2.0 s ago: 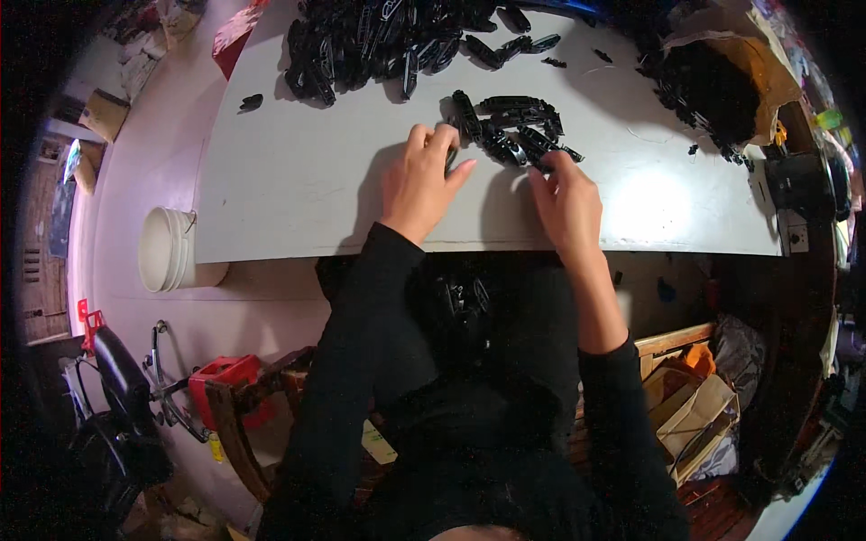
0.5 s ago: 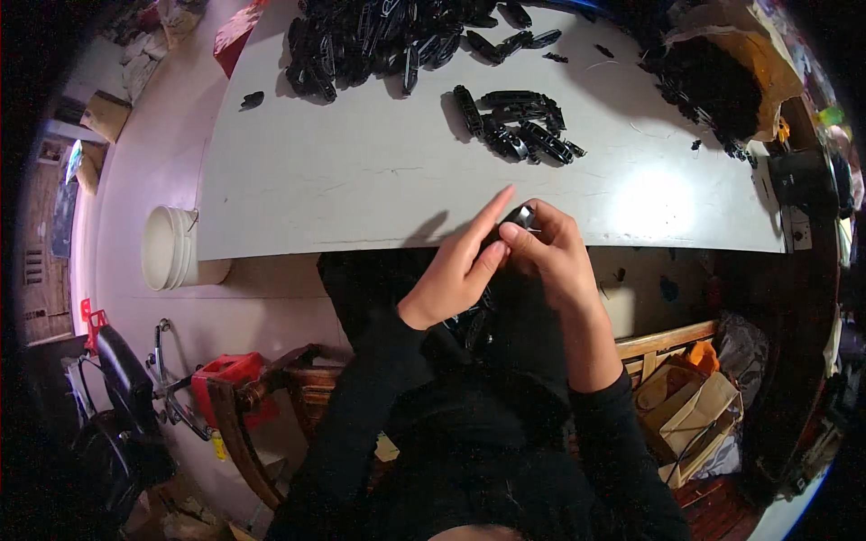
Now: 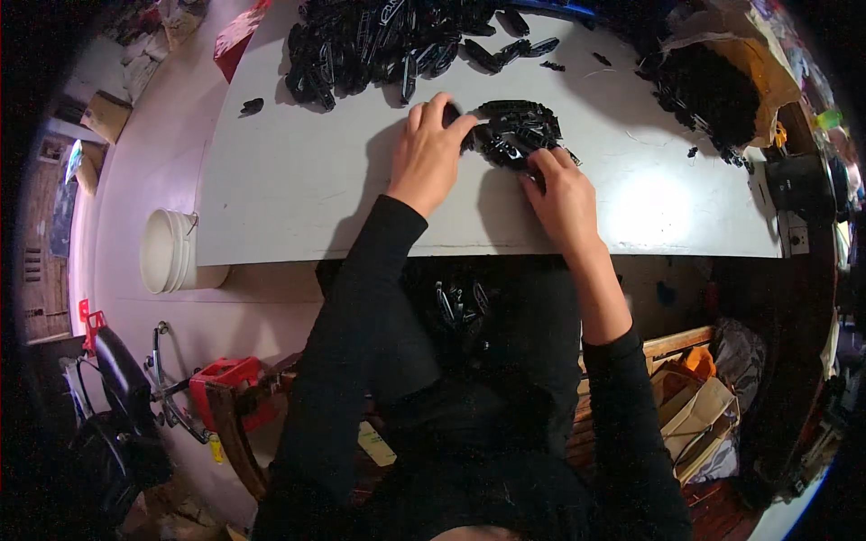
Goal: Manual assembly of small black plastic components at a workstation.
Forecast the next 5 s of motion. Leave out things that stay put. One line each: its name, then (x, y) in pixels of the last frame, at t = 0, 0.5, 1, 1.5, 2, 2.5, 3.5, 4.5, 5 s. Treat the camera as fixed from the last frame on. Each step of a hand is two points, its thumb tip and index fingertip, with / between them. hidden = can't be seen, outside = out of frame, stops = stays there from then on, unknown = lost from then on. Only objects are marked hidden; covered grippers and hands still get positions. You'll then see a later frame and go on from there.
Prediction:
black oval plastic shell: (537, 176) (575, 221) (560, 240) (590, 220) (539, 236) (523, 241) hidden hidden hidden
black oval plastic shell: (453, 118) (465, 180) (491, 201) (464, 190) (467, 206) (469, 208) hidden hidden hidden
black oval plastic shell: hidden (499, 147) (499, 147) (499, 147) (499, 147) (499, 147) (499, 147) (511, 208) (530, 209)
small black plastic clip: hidden (550, 187) (532, 210) (530, 228) (514, 224) (483, 238) hidden hidden hidden
left hand: (455, 143)/(469, 119) (467, 189)/(464, 171) (486, 198)/(500, 187) (467, 203)/(469, 177) (465, 218)/(472, 192) (454, 219)/(463, 188) (479, 201)/(501, 177) (511, 226)/(512, 176) (489, 160)/(498, 139)
right hand: (534, 178)/(540, 164) (553, 196)/(559, 197) (542, 211)/(541, 212) (568, 205)/(566, 203) (517, 232)/(529, 227) (492, 237)/(491, 236) (514, 263)/(513, 248) (517, 227)/(519, 230) (546, 197)/(542, 201)

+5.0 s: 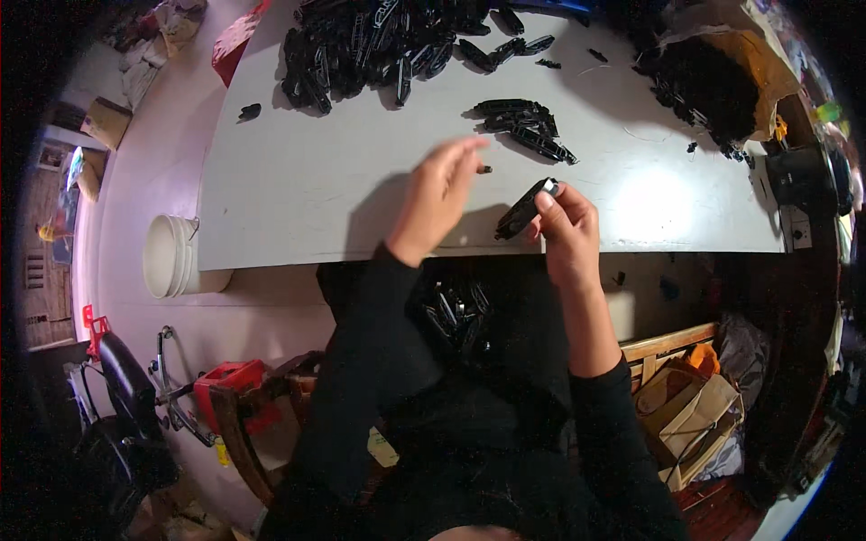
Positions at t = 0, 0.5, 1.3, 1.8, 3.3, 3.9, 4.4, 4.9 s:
black oval plastic shell: (525, 210) (521, 182) (528, 229) (517, 250) hidden hidden hidden hidden
black oval plastic shell: hidden (513, 120) (444, 203) (468, 218) hidden hidden hidden hidden
black oval plastic shell: hidden hidden hidden (420, 213) (448, 198) (463, 178) (479, 194) (482, 189)
small black plastic clip: (483, 169) (485, 192) (488, 226) (481, 237) hidden hidden hidden hidden
small black plastic clip: hidden hidden hidden hidden (576, 159) (504, 198) hidden hidden
left hand: (483, 162)/(492, 140) (490, 141)/(496, 122) (451, 212)/(439, 187) (463, 236)/(455, 191) (439, 206)/(434, 194) (457, 193)/(460, 184) (476, 208)/(468, 177) (486, 212)/(473, 171)
right hand: (541, 197)/(537, 201) (510, 173)/(503, 156) (497, 228)/(503, 225) (484, 250)/(486, 248) (591, 154)/(592, 149) (510, 195)/(510, 201) (493, 209)/(494, 212) (493, 202)/(493, 204)

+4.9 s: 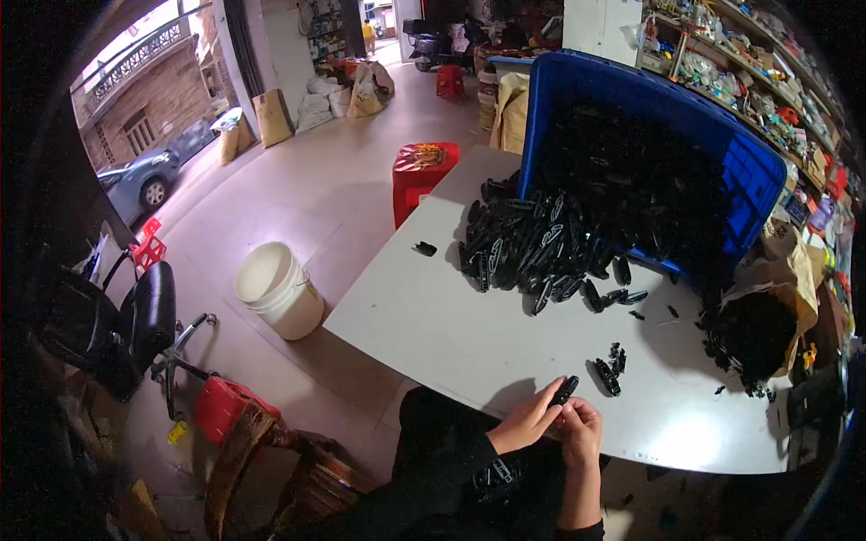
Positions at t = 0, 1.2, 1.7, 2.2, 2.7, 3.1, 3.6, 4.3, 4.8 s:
black oval plastic shell: (564, 392) (564, 394) (571, 407) (636, 372) (617, 382) (582, 414) (585, 412) (577, 429) hidden
black oval plastic shell: (608, 377) (608, 377) (608, 377) (597, 387) (564, 380) (564, 384) (563, 393) (562, 424) hidden
left hand: (557, 409)/(560, 378) (555, 409)/(562, 378) (555, 417)/(569, 388) (589, 383)/(601, 373) (562, 382)/(571, 376) (556, 395)/(561, 372) (559, 412)/(562, 376) (554, 423)/(572, 393) (542, 314)/(543, 298)
right hand: (566, 403)/(565, 405) (564, 401)/(561, 410) (568, 405)/(567, 411) (633, 375)/(634, 360) (605, 382)/(608, 376) (565, 413)/(566, 403) (563, 409)/(566, 407) (550, 432)/(556, 430) (565, 406)/(577, 395)

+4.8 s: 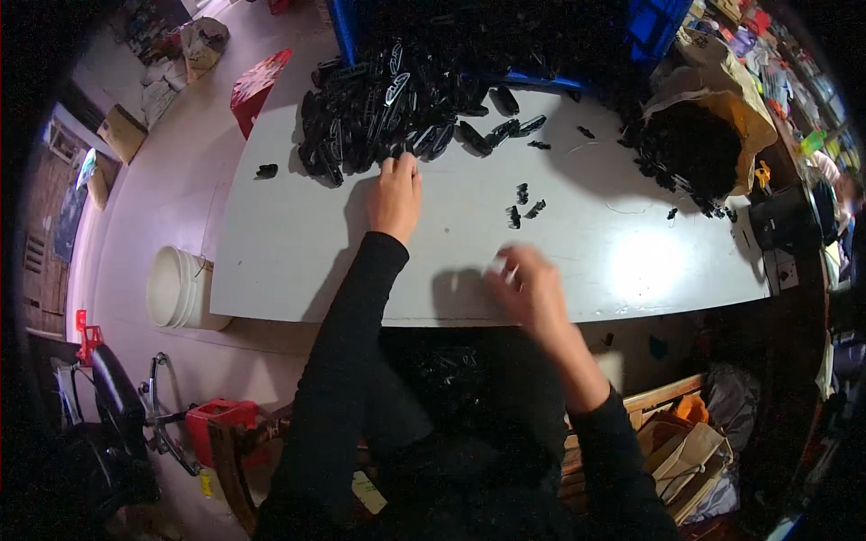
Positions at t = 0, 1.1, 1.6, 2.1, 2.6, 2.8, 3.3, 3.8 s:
black oval plastic shell: (398, 151) (472, 240) (542, 249) (541, 240) (541, 232) (541, 229) (560, 258) (543, 264)
bunch of black oval shells: (494, 135) (494, 135) (494, 135) (519, 128) (494, 155) (461, 195) (439, 226) (425, 228)
small black plastic clip: (514, 216) (473, 261) hidden hidden hidden hidden hidden hidden
small black plastic clip: (536, 208) (536, 208) (536, 208) (550, 199) (547, 199) (551, 207) (534, 244) (526, 258)
small black plastic clip: (539, 145) (539, 145) (539, 145) (522, 163) (507, 179) (481, 235) (452, 268) (452, 268)
left hand: (424, 180)/(418, 163) (467, 261)/(464, 230) (494, 246)/(496, 213) (541, 149)/(532, 109) (504, 164)/(507, 140) (481, 217)/(485, 188) (456, 257)/(453, 235) (458, 262)/(455, 250)
right hand: (489, 281)/(498, 262) (477, 257)/(480, 259) (536, 243)/(536, 239) (533, 220)/(540, 214) (532, 221)/(539, 218) (536, 229)/(542, 225) (549, 246)/(550, 242) (532, 260)/(539, 258)

